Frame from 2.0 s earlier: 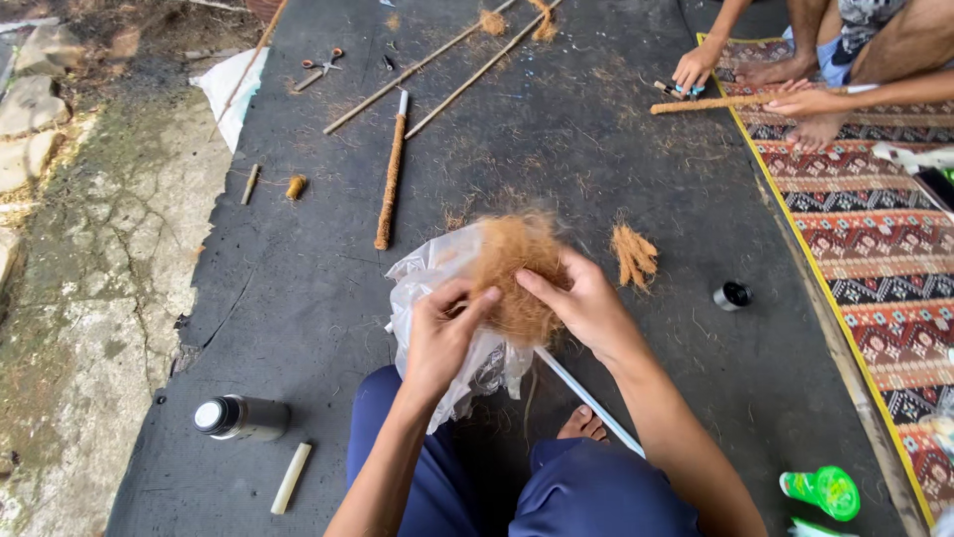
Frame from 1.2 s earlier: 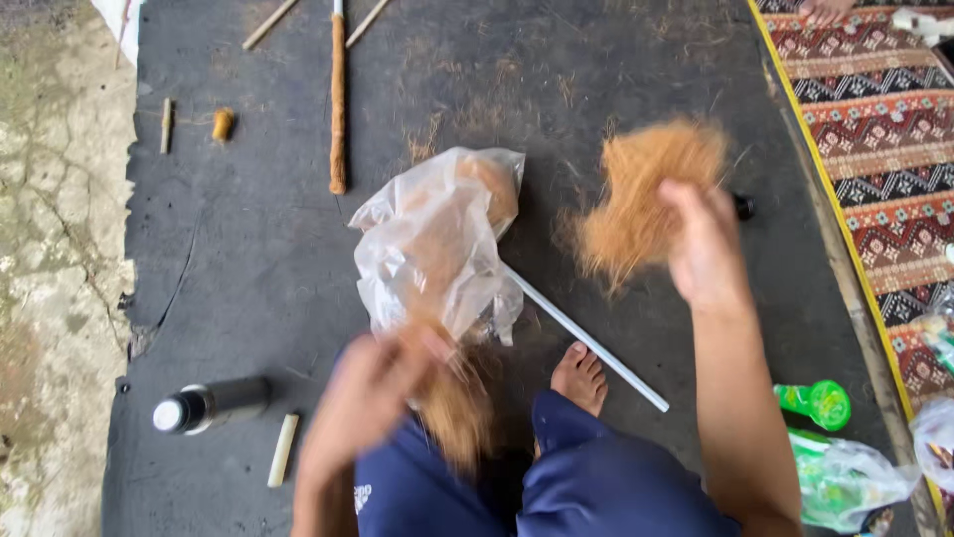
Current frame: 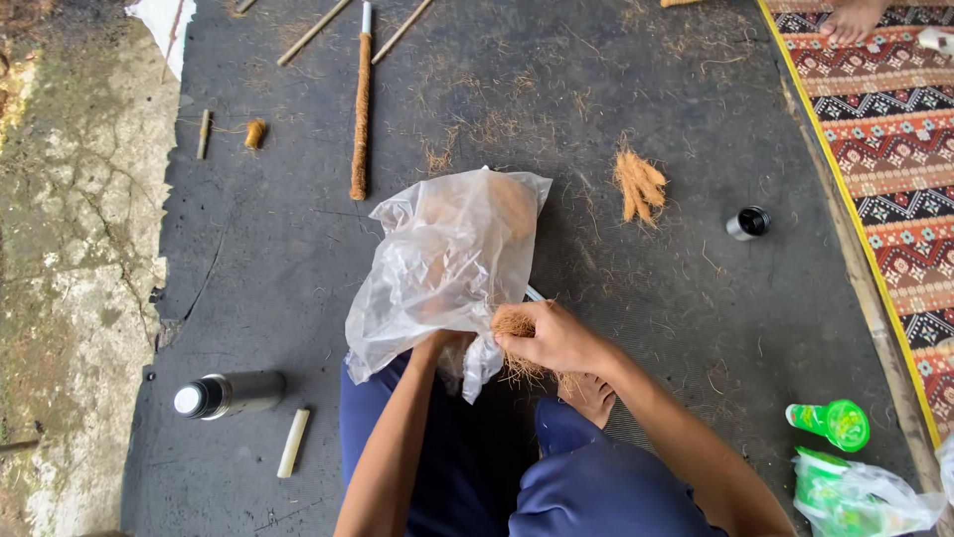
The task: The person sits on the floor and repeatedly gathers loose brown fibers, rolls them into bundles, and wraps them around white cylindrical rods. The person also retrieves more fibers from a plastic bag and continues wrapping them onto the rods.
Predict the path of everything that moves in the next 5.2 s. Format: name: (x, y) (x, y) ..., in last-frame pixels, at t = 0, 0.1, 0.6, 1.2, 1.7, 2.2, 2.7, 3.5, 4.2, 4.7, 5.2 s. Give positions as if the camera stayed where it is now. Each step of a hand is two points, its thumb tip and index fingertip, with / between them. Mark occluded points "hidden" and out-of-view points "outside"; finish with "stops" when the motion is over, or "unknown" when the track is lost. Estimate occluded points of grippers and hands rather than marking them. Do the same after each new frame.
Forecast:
clear plastic bag of fibers: (447, 268) (443, 269) (442, 265) (364, 278) (364, 278) (364, 278) (364, 278) (364, 278) (364, 278) (421, 265) (431, 247)
large clump of brown fibers: (517, 336) (518, 336) (539, 322) (503, 242) (449, 248) (471, 258) (472, 270) (461, 274) (523, 202) (500, 277) (495, 291)
small tuft of brown fibers: hidden hidden hidden hidden hidden hidden hidden hidden (225, 287) (458, 422) (417, 282)
left hand: (464, 285)/(458, 266) (465, 286)/(457, 266) (476, 306)/(460, 276) (413, 287)/(399, 241) (442, 274)/(448, 262) (463, 278)/(469, 278) (453, 283)/(464, 281) (439, 281)/(457, 284) (234, 285)/(260, 304) (451, 346)/(438, 353) (412, 238)/(420, 226)
right hand: (499, 341)/(498, 339) (499, 343)/(501, 344) (519, 322)/(517, 322) (512, 237)/(489, 187) (476, 261)/(485, 203) (477, 262)/(478, 250) (477, 274)/(474, 262) (477, 276)/(474, 267) (536, 213)/(525, 216) (510, 270)/(495, 280) (485, 288)/(481, 301)

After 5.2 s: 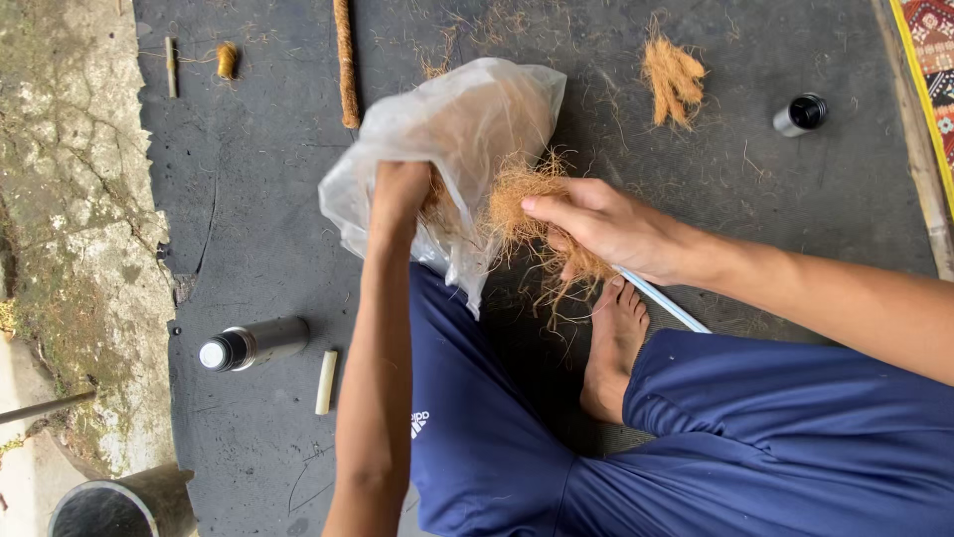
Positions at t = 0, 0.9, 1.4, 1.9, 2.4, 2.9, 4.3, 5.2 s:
clear plastic bag of fibers: (452, 157) (419, 49) outside (400, 100) stops
large clump of brown fibers: (537, 216) outside outside (533, 167) (522, 145) (509, 212) (550, 207) (521, 214)
small tuft of brown fibers: (435, 197) hidden hidden hidden (415, 196) stops
left hand: (427, 143)/(436, 127) outside outside/(384, 2) (422, 202)/(409, 182) (525, 175)/(526, 150) (483, 200)/(480, 160) (538, 225)/(549, 197) (504, 212)/(490, 179)
right hand: (526, 216)/(516, 227) outside outside (538, 180)/(547, 138) (526, 213)/(536, 152) (509, 223)/(483, 201) (570, 167)/(558, 130) (523, 218)/(513, 200)

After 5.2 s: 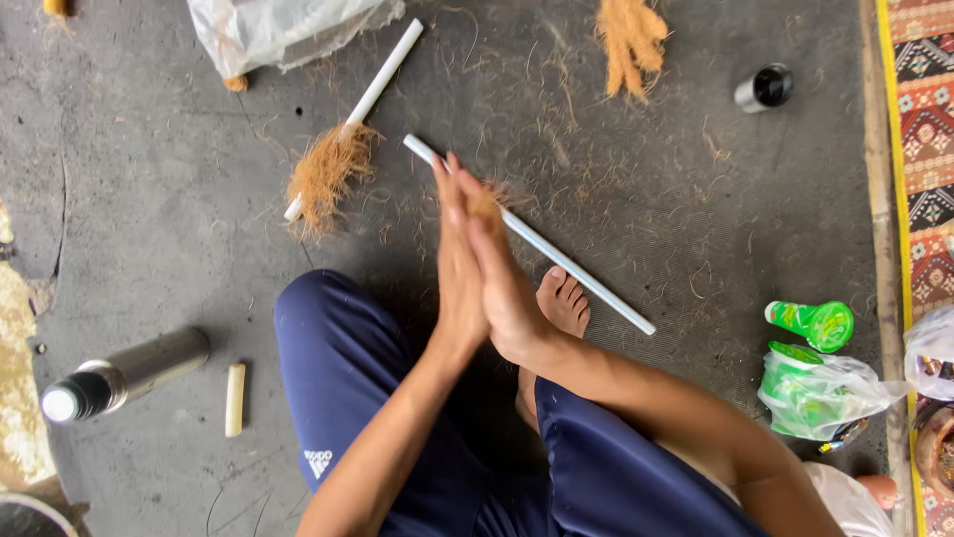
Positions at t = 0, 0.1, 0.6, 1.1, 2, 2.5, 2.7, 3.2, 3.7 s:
large clump of brown fibers: (483, 206) (482, 220) (480, 224) (477, 228) (442, 254) (543, 200) (522, 223) (480, 218) (471, 209)
left hand: (459, 212)/(439, 154) (485, 244)/(484, 194) (422, 215)/(419, 157) (459, 214)/(438, 154) (381, 166)/(345, 117) (484, 249)/(486, 232) (456, 231)/(452, 207) (388, 181)/(402, 167) (453, 185)/(430, 129)
right hand: (486, 216)/(472, 177) (503, 177)/(496, 125) (475, 239)/(451, 175) (463, 206)/(455, 131) (454, 278)/(446, 247) (566, 172)/(552, 141) (545, 187)/(531, 155) (489, 232)/(484, 193) (490, 240)/(461, 233)

